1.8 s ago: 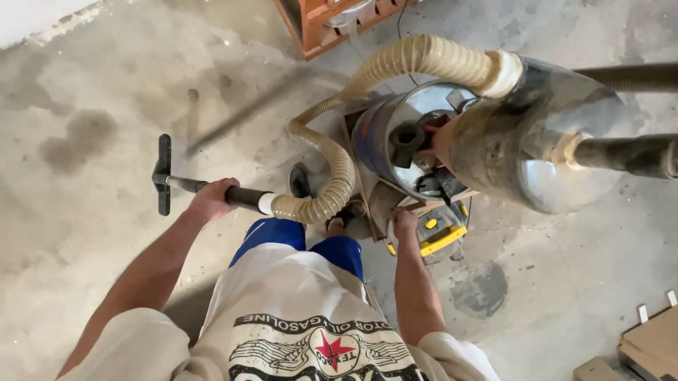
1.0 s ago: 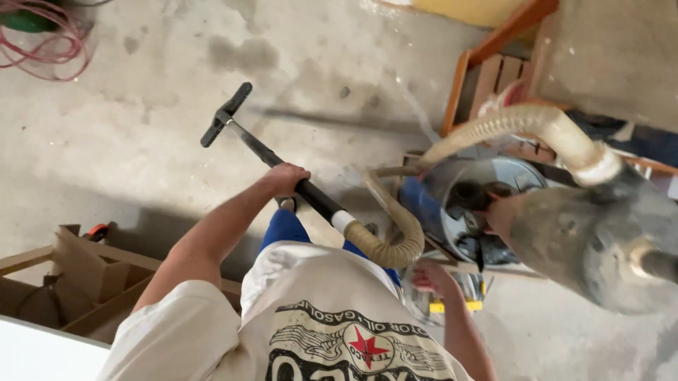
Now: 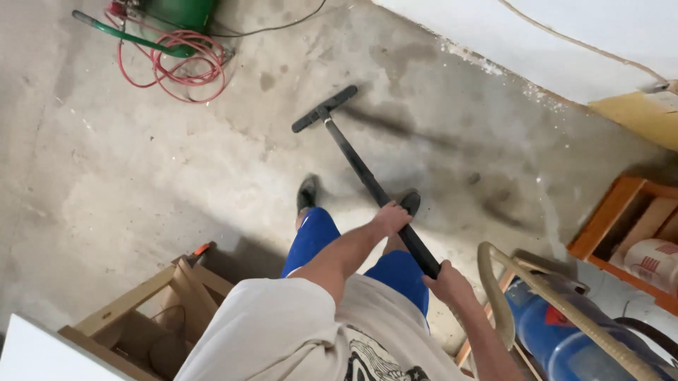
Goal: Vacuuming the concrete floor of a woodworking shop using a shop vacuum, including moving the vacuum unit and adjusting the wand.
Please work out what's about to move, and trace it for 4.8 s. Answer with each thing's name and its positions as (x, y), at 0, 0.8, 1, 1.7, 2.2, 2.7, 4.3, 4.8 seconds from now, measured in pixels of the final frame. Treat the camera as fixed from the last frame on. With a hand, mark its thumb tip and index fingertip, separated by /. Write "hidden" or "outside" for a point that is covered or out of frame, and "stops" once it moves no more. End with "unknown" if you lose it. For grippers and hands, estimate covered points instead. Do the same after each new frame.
black floor nozzle with lower tube: (333, 127) (259, 5) (261, 43) (230, 142) (229, 38) (229, 65) hidden hidden
black wand tube with beige hose: (408, 235) (267, 110) (269, 154) (233, 265) (224, 115) (213, 175) hidden hidden
black power plug with cord: hidden hidden hidden hidden hidden hidden outside (288, 35)
left hand: (400, 226)/(406, 223) (274, 110)/(281, 109) (278, 157)/(281, 156) (236, 265)/(239, 266) (237, 123)/(241, 121) (229, 184)/(230, 182) outside (265, 4)/(268, 8)
right hand: (419, 276)/(440, 272) (251, 135)/(266, 140) (249, 186)/(266, 188) (211, 302)/(235, 287) (196, 146)/(220, 144) (172, 205)/(196, 210) unknown

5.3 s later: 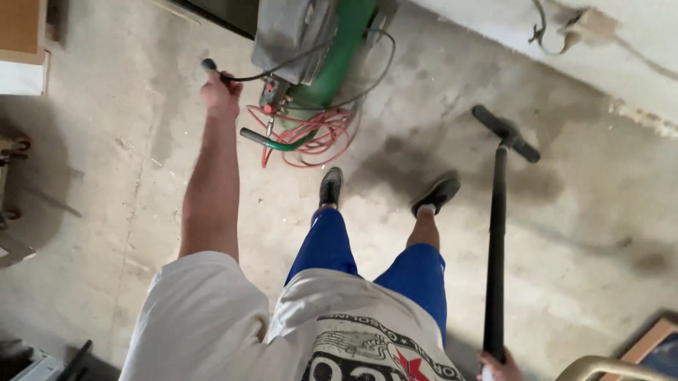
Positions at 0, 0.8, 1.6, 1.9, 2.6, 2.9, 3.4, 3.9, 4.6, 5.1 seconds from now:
black floor nozzle with lower tube: (501, 161) (459, 147) (421, 189) (409, 200) (333, 190) (299, 186) (346, 111) (339, 116) (314, 57) (335, 60)
black wand tube with beige hose: (495, 296) (423, 248) (403, 268) (395, 269) (344, 298) (313, 292) (352, 171) (339, 244) (310, 129) (328, 182)
green air compressor: (312, 48) (314, 59) (248, 115) (223, 161) (217, 194) (212, 198) (209, 193) stops
black power plug with cord: (210, 67) (156, 246) (156, 246) (156, 246) (156, 246) (156, 246) hidden hidden hidden hidden
left hand: (217, 73)/(228, 77) (288, 150)/(279, 143) (194, 229)/(186, 222) (172, 271)/(166, 266) (180, 304)/(178, 298) (198, 286)/(199, 282) (332, 206)/(351, 195) (349, 259)/(346, 257) (315, 144)/(321, 146) (334, 199)/(338, 198)
right hand: (477, 354)/(487, 349) (395, 287)/(404, 287) (382, 307)/(393, 305) (373, 304)/(386, 302) (326, 355)/(348, 346) (300, 340)/(324, 331) (326, 208)/(346, 205) (318, 286)/(340, 277) (288, 168)/(309, 164) (310, 224)/(331, 220)

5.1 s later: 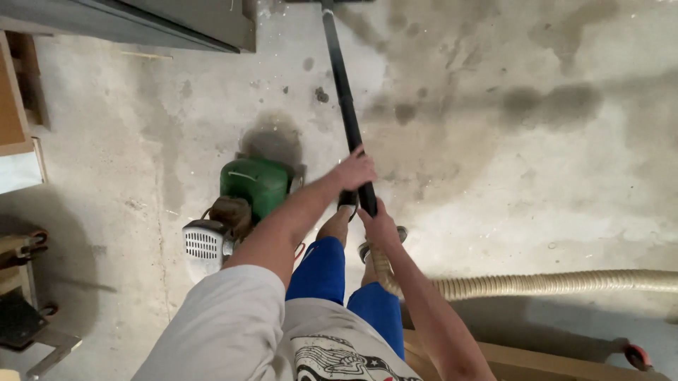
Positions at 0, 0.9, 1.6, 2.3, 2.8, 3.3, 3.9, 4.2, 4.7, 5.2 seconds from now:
black floor nozzle with lower tube: (331, 30) (460, 48) (517, 127) (565, 86) (624, 184) outside (613, 160) (656, 67) outside outside
black wand tube with beige hose: (359, 164) (459, 155) (514, 275) (541, 221) (594, 317) (668, 167) (638, 289) (625, 178) outside outside
left hand: (369, 183)/(373, 180) (455, 176)/(458, 176) (503, 294)/(511, 297) (536, 231)/(536, 228) (580, 326)/(581, 326) (637, 180)/(639, 176) (632, 295)/(632, 295) (601, 189)/(603, 180) (660, 224)/(656, 213) outside
right hand: (358, 211)/(377, 201) (462, 207)/(476, 196) (526, 333)/(535, 321) (556, 274)/(563, 263) (623, 379)/(623, 365) outside outside (665, 233)/(656, 225) outside outside

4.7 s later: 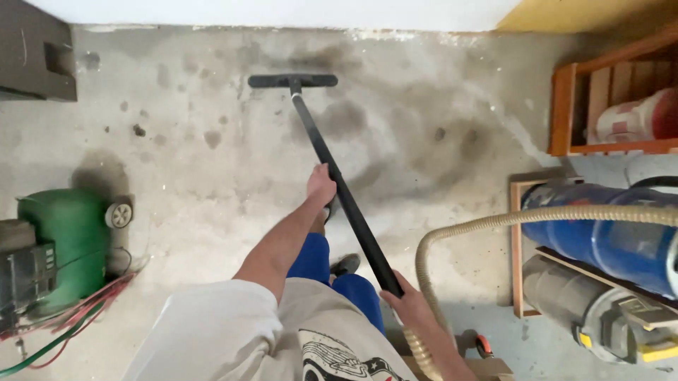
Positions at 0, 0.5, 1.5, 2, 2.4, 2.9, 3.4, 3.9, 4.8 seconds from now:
black floor nozzle with lower tube: (301, 108) (248, 135) (116, 163) (16, 109) outside (37, 69) (112, 35) (113, 46) (163, 79)
black wand tube with beige hose: (369, 241) (421, 289) (239, 112) (23, 44) outside outside outside outside (171, 5)
left hand: (332, 180)/(334, 173) (329, 166)/(328, 171) (155, 145)/(165, 152) (42, 70)/(87, 67) (51, 20)/(90, 27) (81, 12)/(116, 28) (131, 41)/(149, 57) (135, 44)/(156, 63) (183, 86)/(191, 94)
right hand: (382, 291)/(394, 268) outside/(482, 356) (312, 205)/(335, 182) (134, 135)/(174, 100) (125, 40)/(162, 43) outside outside outside (196, 21)/(204, 18)

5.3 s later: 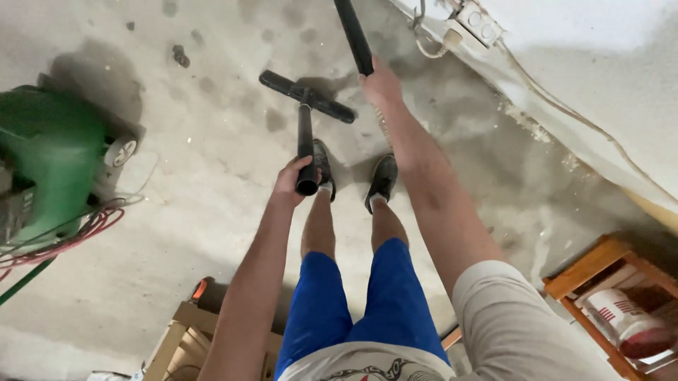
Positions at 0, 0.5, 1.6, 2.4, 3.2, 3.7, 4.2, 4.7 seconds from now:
black floor nozzle with lower tube: (305, 122) (324, 127) (327, 142) (428, 199) (435, 202) (462, 214) (503, 226) (529, 239)
black wand tube with beige hose: (353, 34) (409, 71) (480, 134) (504, 178) (525, 186) (563, 211) (599, 240) (626, 262)
left hand: (312, 159)/(312, 158) (338, 169)/(320, 158) (315, 193)/(301, 177) (414, 238)/(402, 224) (420, 251)/(406, 232) (448, 256)/(434, 238) (488, 263)/(474, 245) (511, 279)/(499, 260)
right hand: (361, 76)/(372, 56) (409, 125)/(424, 109) (468, 178)/(483, 167) (499, 215)/(504, 202) (507, 217)/(514, 207) (546, 243)/(553, 233) (581, 266)/(585, 257) (610, 281)/(610, 274)

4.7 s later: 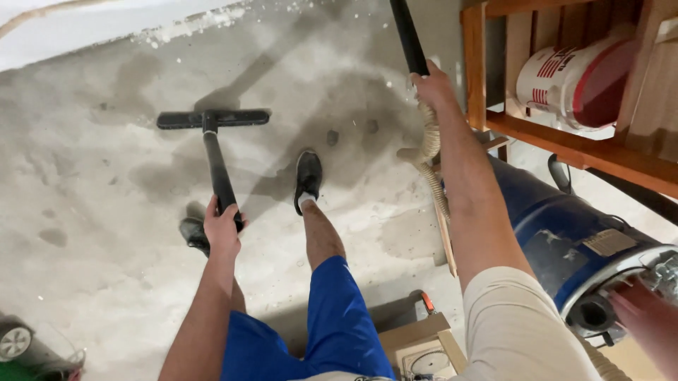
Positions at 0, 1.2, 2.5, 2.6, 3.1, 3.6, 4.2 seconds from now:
black floor nozzle with lower tube: (213, 148) (183, 171) (196, 172) (198, 174) (203, 168) (207, 164) (212, 158)
black wand tube with beige hose: (408, 34) (233, 75) (192, 86) (221, 76) (383, 36) (401, 26) (454, 21)
left hand: (234, 206)/(217, 195) (216, 228)/(201, 215) (222, 224)/(207, 215) (220, 222)/(204, 213) (221, 219)/(206, 207) (224, 219)/(210, 208) (226, 217)/(209, 205)
right hand: (413, 75)/(420, 64) (253, 125)/(269, 109) (224, 137)/(237, 115) (246, 127)/(259, 108) (392, 80)/(398, 68) (406, 68)/(410, 62) (447, 45)/(464, 31)

